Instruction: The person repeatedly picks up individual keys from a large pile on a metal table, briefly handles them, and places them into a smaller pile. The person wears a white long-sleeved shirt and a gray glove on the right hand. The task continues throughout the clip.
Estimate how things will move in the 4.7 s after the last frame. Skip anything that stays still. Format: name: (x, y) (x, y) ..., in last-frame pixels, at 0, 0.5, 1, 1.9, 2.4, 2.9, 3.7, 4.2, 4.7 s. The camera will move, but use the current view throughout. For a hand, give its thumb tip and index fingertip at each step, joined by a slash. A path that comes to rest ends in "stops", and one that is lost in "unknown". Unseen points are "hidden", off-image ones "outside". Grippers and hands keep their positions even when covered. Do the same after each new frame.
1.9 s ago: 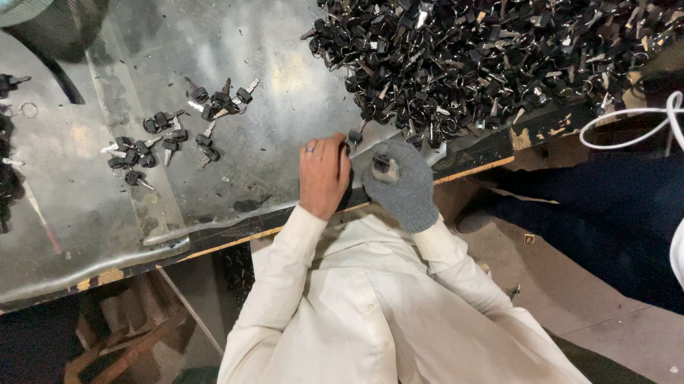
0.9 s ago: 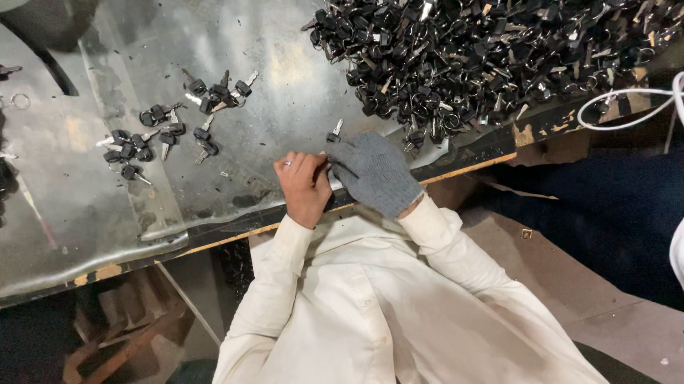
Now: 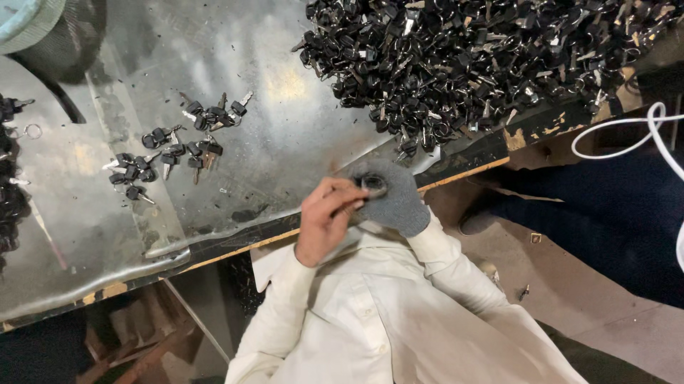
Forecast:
trimming knife with tape-wrapped handle: (372, 186) (386, 165) (388, 152) (379, 159) (373, 170) (360, 175) (344, 171) (329, 170) (316, 174)
black-headed keys on a ring: (360, 195) (354, 163) (340, 201) hidden hidden hidden hidden hidden hidden
black-headed keys on a ring: hidden hidden hidden (312, 29) (356, 190) (340, 193) (313, 149) (306, 151) (310, 146)
left hand: (358, 200)/(365, 191) (342, 171)/(341, 159) (343, 205)/(353, 197) (309, 58)/(313, 29) (349, 203)/(356, 191) (342, 192)/(337, 185) (313, 167)/(310, 161) (304, 171)/(292, 155) (301, 176)/(304, 153)
right hand: (350, 201)/(355, 174) (368, 169)/(373, 127) (368, 158)/(381, 128) (366, 170)/(374, 133) (358, 192)/(358, 157) (347, 192)/(351, 144) (338, 179)/(341, 150) (321, 174)/(318, 156) (314, 180)/(312, 162)

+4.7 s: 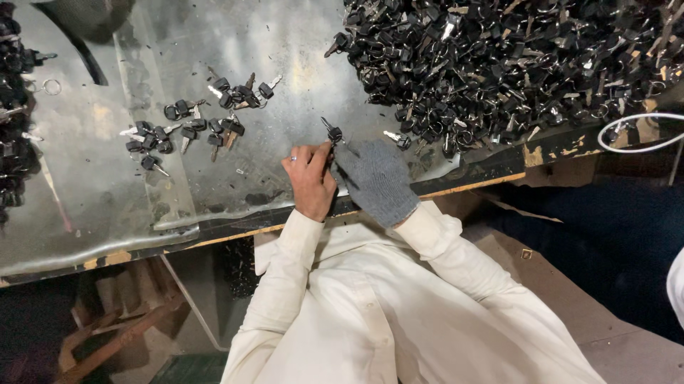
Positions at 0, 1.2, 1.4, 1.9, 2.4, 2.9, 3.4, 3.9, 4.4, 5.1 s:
trimming knife with tape-wrapped handle: (342, 165) (389, 171) (392, 162) (369, 174) (354, 166) (349, 175) (350, 177) (347, 184) (358, 183) (348, 177)
black-headed keys on a ring: (335, 138) (362, 183) (366, 169) (348, 146) (350, 146) (350, 149) (346, 148) (335, 153) (344, 156) (336, 159)
left hand: (321, 166)/(329, 143) (361, 191)/(358, 171) (358, 185)/(352, 165) (339, 166)/(338, 160) (337, 168)/(339, 164) (337, 171)/(340, 165) (338, 174)/(324, 154) (328, 180)/(315, 160) (337, 189)/(342, 158) (329, 178)/(328, 176)
right hand: (339, 171)/(339, 152) (362, 188)/(382, 154) (371, 175)/(384, 142) (361, 182)/(363, 163) (352, 174)/(350, 154) (348, 175)/(344, 162) (351, 180)/(348, 161) (350, 195)/(347, 176) (363, 189)/(360, 172) (350, 184)/(347, 165)

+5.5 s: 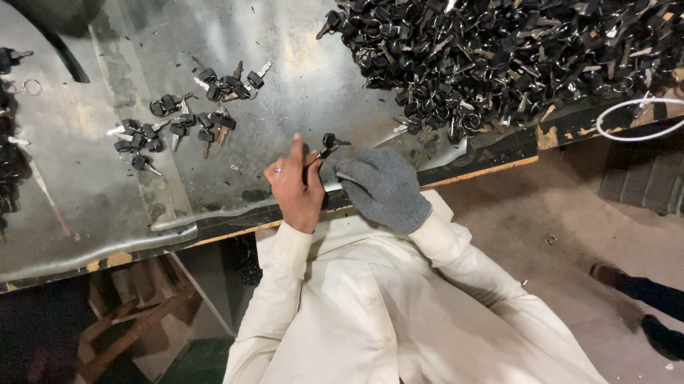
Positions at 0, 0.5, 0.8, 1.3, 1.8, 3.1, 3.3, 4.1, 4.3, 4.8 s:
trimming knife with tape-wrapped handle: (344, 176) (336, 167) (341, 176) (385, 170) (361, 157) (396, 147) (391, 145) (351, 144) (360, 143) (356, 153)
black-headed keys on a ring: (328, 144) (327, 141) (335, 141) (363, 173) (334, 123) (197, 82) stops
black-headed keys on a ring: (331, 20) (331, 20) (331, 20) (331, 20) (331, 20) (378, 179) (374, 169) (342, 125) (334, 117) (351, 119)
left hand: (317, 160)/(298, 136) (311, 167)/(312, 149) (328, 170)/(313, 151) (349, 179)/(351, 168) (333, 136)/(311, 112) (382, 178)/(380, 158) (364, 168)/(374, 150) (332, 144)/(336, 136) (330, 138)/(324, 125) (327, 144)/(328, 119)
right hand: (345, 181)/(337, 160) (340, 171)/(336, 150) (344, 177)/(338, 156) (362, 189)/(374, 153) (361, 165)/(359, 141) (375, 170)/(382, 134) (376, 157)/(381, 121) (347, 146)/(344, 126) (354, 149)/(352, 123) (358, 163)/(356, 142)

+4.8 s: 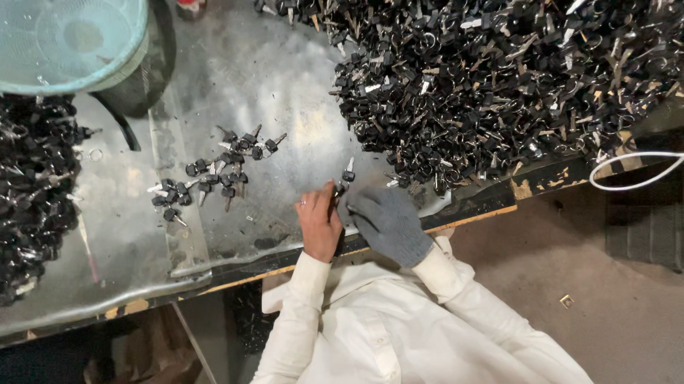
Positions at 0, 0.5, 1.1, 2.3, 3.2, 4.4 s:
trimming knife with tape-wrapped handle: (353, 208) (359, 214) (365, 219) (349, 212) stops
black-headed keys on a ring: (346, 179) (343, 195) (338, 235) (344, 195) (337, 197) (330, 199)
left hand: (331, 204)/(331, 184) (331, 215)/(330, 199) (348, 230)/(341, 213) (335, 215)/(341, 204) (324, 217)/(331, 197) (336, 223)/(322, 204)
right hand: (355, 215)/(353, 199) (360, 216)/(356, 200) (352, 239)/(350, 197) (353, 212)/(347, 198) (345, 218)/(342, 206) (346, 228)/(339, 220)

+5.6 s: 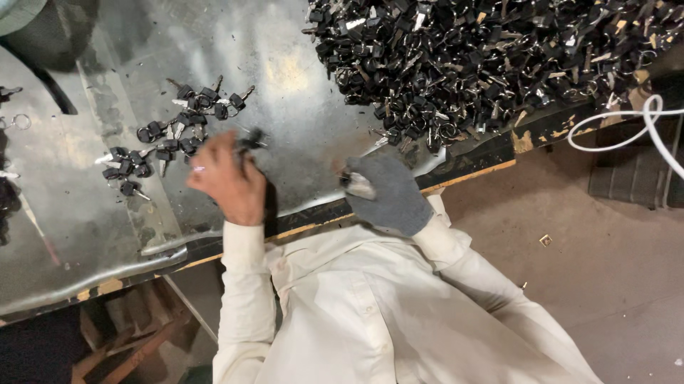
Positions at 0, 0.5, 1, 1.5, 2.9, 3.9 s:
trimming knife with tape-wrapped handle: (357, 185) (387, 165) (373, 172) (359, 173) (327, 186) (333, 192)
black-headed keys on a ring: (250, 142) (203, 116) stops
black-headed keys on a ring: hidden (343, 59) (346, 181) (335, 140) (322, 142) (318, 166)
left hand: (250, 154)/(241, 131) (328, 69)/(343, 41) (351, 185)/(349, 169) (327, 156)/(321, 143) (312, 175)/(318, 151) (308, 186)/(295, 166)
right hand: (348, 195)/(344, 178) (368, 180)/(382, 145) (357, 190)/(364, 153) (354, 179)/(361, 151) (327, 178)/(330, 162) (332, 189)/(325, 175)

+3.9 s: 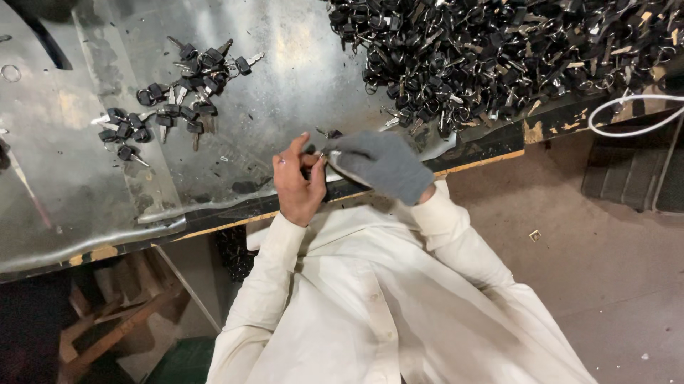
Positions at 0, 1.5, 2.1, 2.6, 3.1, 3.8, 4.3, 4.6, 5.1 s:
trimming knife with tape-wrapped handle: (344, 167) (388, 148) (368, 159) (355, 143) (344, 150) (348, 152) (387, 150) (395, 149) (392, 125)
black-headed keys on a ring: (330, 140) (377, 157) (350, 126) (338, 127) (340, 122) (336, 138) (209, 116) stops
black-headed keys on a ring: hidden hidden hidden hidden hidden hidden outside (336, 99) (365, 116)
left hand: (318, 161)/(307, 138) (362, 169)/(354, 157) (337, 139)/(332, 133) (329, 137)/(323, 129) (325, 145)/(330, 134) (312, 149)/(323, 140) outside (331, 115)/(335, 96) (358, 124)/(361, 115)
right hand: (344, 164)/(336, 150) (360, 162)/(380, 119) (362, 165)/(367, 134) (349, 148)/(348, 125) (344, 152)/(341, 135) (352, 160)/(345, 141) (375, 164)/(385, 127) (376, 160)/(389, 130) (378, 140)/(392, 105)

